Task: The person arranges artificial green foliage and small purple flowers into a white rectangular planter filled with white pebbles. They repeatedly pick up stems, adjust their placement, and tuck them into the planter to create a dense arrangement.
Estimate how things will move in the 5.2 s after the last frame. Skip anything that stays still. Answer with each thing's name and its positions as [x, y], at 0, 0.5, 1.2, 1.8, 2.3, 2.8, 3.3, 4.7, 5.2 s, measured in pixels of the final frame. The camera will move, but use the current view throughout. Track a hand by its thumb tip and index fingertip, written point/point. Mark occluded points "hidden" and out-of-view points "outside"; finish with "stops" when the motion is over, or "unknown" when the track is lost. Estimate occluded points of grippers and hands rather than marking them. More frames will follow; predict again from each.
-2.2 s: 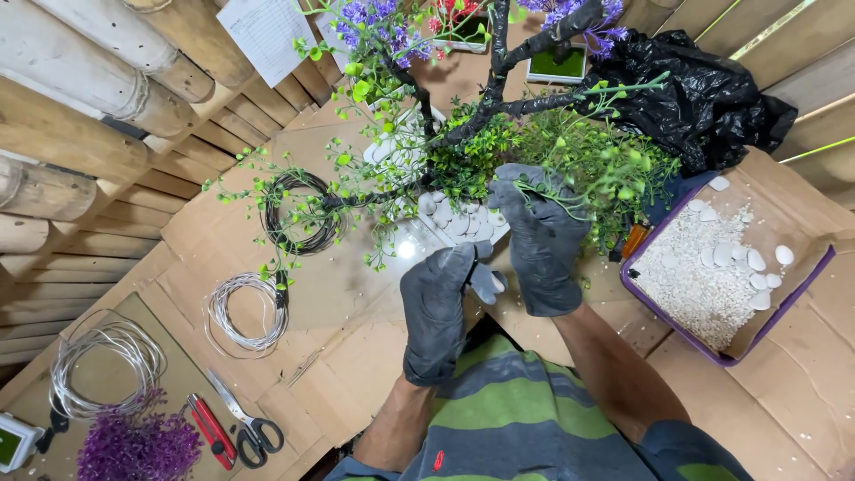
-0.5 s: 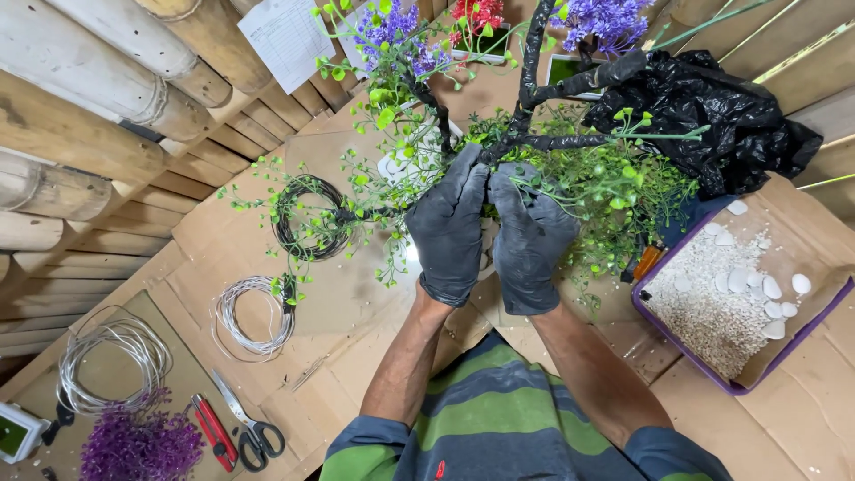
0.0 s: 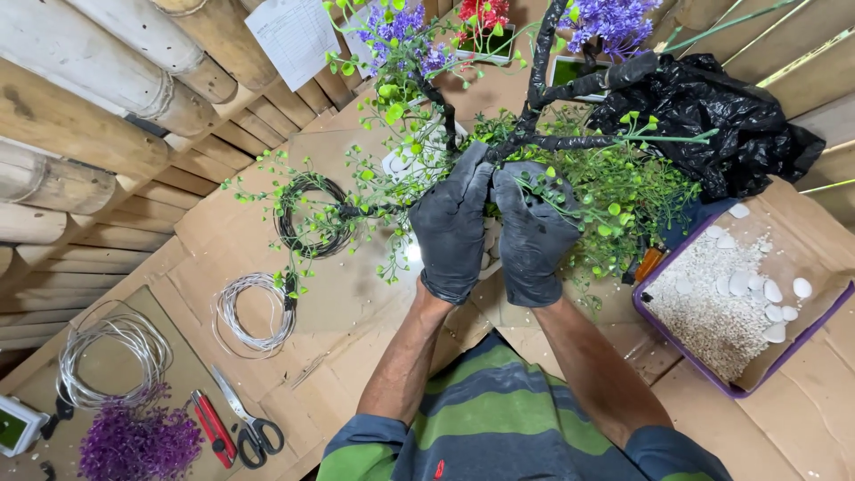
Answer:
green leafy artificial sprig: [592, 211] [591, 211] [593, 198] [573, 218] [586, 209] [587, 196] stops
left hand: [488, 169]/[475, 146] [487, 169]/[477, 149] [491, 169]/[480, 151] [488, 174]/[480, 152] [484, 183]/[478, 165] [474, 256]/[471, 232] [457, 315]/[455, 297] [457, 333]/[445, 309] [461, 329]/[451, 315]
right hand: [480, 202]/[493, 198] [480, 201]/[492, 194] [499, 193]/[511, 185] [486, 195]/[497, 186] [485, 199]/[495, 188] [502, 282]/[500, 269] [537, 331]/[546, 309] [527, 329]/[553, 304] [522, 328]/[554, 305]

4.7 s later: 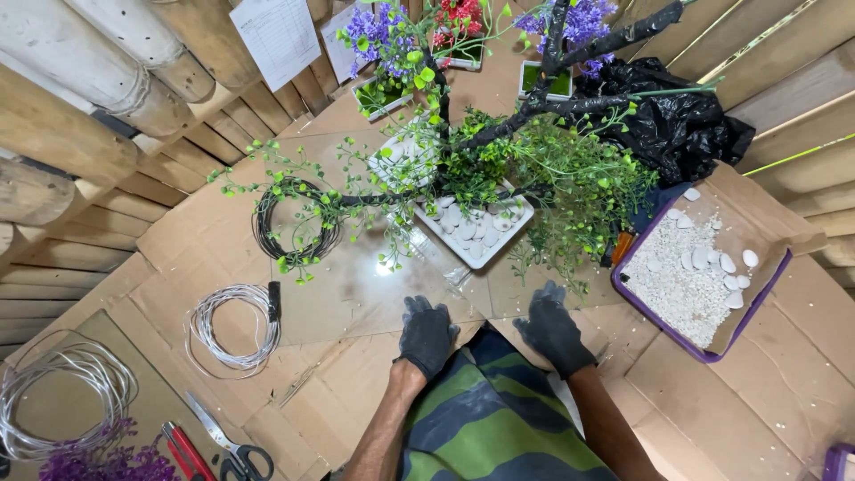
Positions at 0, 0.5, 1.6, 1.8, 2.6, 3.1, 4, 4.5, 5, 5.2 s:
green leafy artificial sprig: hidden hidden hidden [584, 250] [505, 302] [460, 271] [467, 243] [469, 250] [497, 236] [506, 229]
left hand: [457, 322]/[441, 301] [457, 320]/[444, 309] [454, 309]/[440, 300] [459, 312]/[445, 299] [520, 313]/[519, 314] [467, 281]/[452, 304] [471, 267]/[454, 255] [517, 280]/[498, 258] [529, 269]/[527, 253] [522, 281]/[525, 254]
right hand: [517, 318]/[538, 292] [515, 315]/[543, 290] [563, 249]/[572, 246] [575, 256]/[580, 253] [515, 333]/[512, 322] [504, 319]/[508, 305] [512, 269]/[519, 258] [543, 260]/[550, 246] [550, 263]/[550, 252] [552, 271]/[551, 264]

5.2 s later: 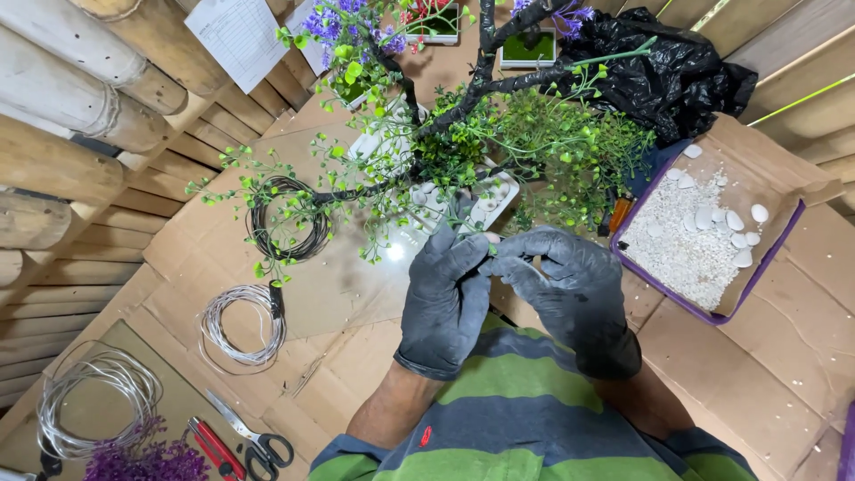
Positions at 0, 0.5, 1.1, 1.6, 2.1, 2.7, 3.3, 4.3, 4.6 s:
green leafy artificial sprig: [461, 216] [465, 215] [438, 247] [464, 253] [445, 248] [429, 172] [373, 49] [381, 27] [377, 27]
left hand: [487, 266]/[484, 239] [489, 257]/[491, 231] [518, 246]/[509, 227] [491, 259]/[494, 236] [484, 253]/[468, 235] [474, 188]/[483, 180] [447, 61]/[449, 79] [460, 64]/[460, 98] [453, 67]/[458, 78]
right hand: [506, 256]/[506, 249] [508, 248]/[507, 239] [504, 239]/[512, 223] [535, 217]/[524, 235] [524, 222]/[516, 231] [516, 216]/[503, 228] [519, 216]/[505, 224] [511, 182]/[501, 173] [481, 124]/[496, 109]

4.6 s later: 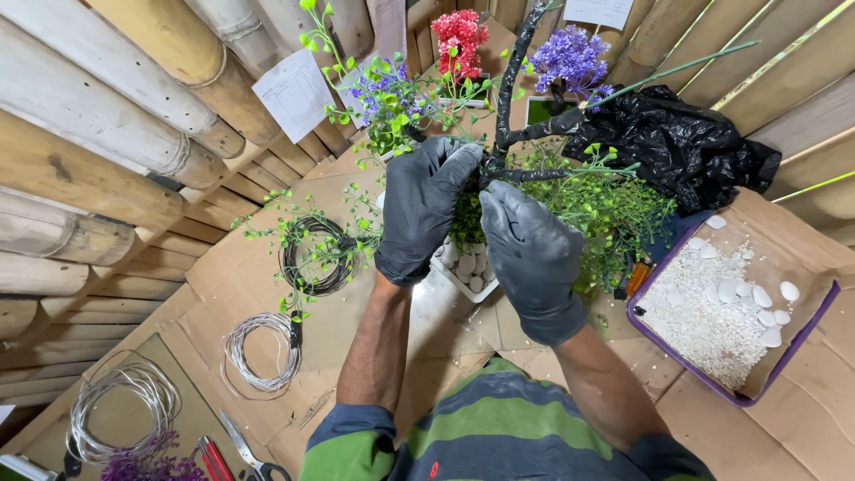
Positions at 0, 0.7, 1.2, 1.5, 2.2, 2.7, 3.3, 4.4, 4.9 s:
green leafy artificial sprig: [405, 112] [400, 108] [402, 110] [401, 118] [398, 135] [399, 137] [399, 131] [401, 143] [401, 143]
left hand: [466, 148]/[472, 155] [464, 154]/[484, 150] [466, 165]/[476, 149] [465, 166]/[476, 152] [464, 162]/[468, 157] [467, 162]/[470, 158] [455, 183]/[452, 167] [494, 336]/[508, 331] [494, 323]/[502, 322]
right hand: [489, 195]/[502, 184] [478, 173]/[487, 185] [477, 174]/[491, 185] [477, 177]/[491, 184] [474, 179]/[487, 183] [473, 176]/[484, 182] [491, 182]/[490, 187] [569, 299]/[567, 286] [585, 309]/[592, 299]

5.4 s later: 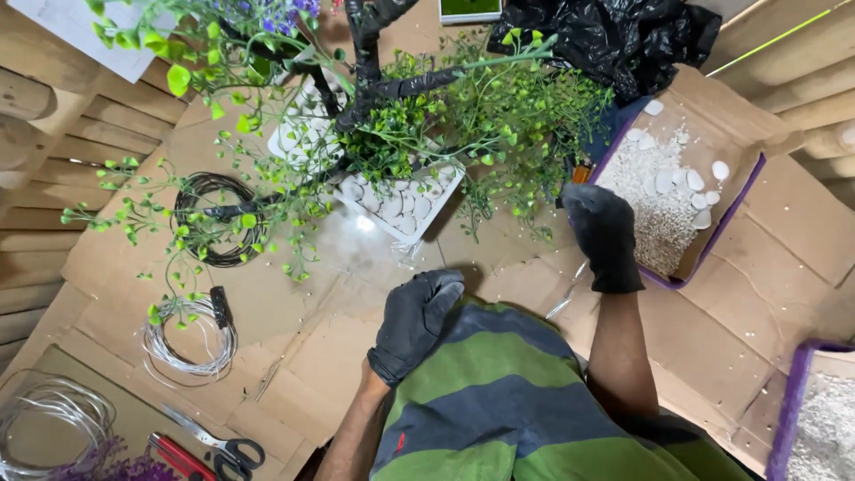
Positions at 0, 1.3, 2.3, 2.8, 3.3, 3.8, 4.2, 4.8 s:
green leafy artificial sprig: hidden [577, 76] [626, 149] [618, 185] [598, 219] [609, 275] [547, 219] [495, 177]
left hand: [459, 283]/[463, 282] [474, 296]/[475, 293] [591, 249]/[584, 222] [590, 242]/[583, 228] [567, 296]/[573, 275] [471, 304]/[485, 267] [409, 273]/[417, 237] [354, 246]/[321, 185]
right hand: [560, 206]/[566, 198] [575, 95]/[572, 99] [627, 177]/[629, 171] [601, 205]/[606, 188] [602, 248]/[593, 220] [545, 270]/[529, 245] [449, 238]/[455, 222] [429, 204]/[431, 185]

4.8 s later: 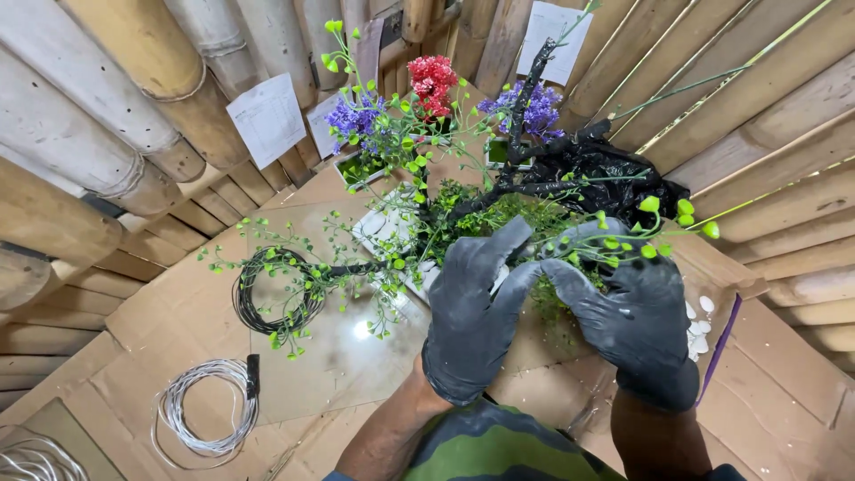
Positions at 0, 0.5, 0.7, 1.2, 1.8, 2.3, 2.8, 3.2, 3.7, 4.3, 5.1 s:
green leafy artificial sprig: [628, 237] [603, 246] [644, 228] [608, 205] [552, 177] [597, 165] [604, 158] [604, 155] [599, 158] [601, 163] [596, 170]
left hand: [529, 272]/[520, 229] [525, 272]/[523, 230] [504, 246]/[498, 206] [516, 236]/[518, 202] [493, 204]/[484, 175] [505, 195]/[500, 170] [502, 198]/[496, 165] [496, 195]/[476, 162] [503, 189]/[472, 158] [504, 189]/[472, 157] [497, 192]/[472, 160]
right hand: [558, 260]/[563, 247] [545, 263]/[553, 250] [551, 231]/[577, 214] [534, 215]/[560, 209] [549, 215]/[591, 186] [507, 192]/[560, 159] [511, 177]/[569, 149] [512, 173]/[584, 146] [514, 160]/[606, 157] [503, 167]/[593, 151] [506, 177]/[591, 148]

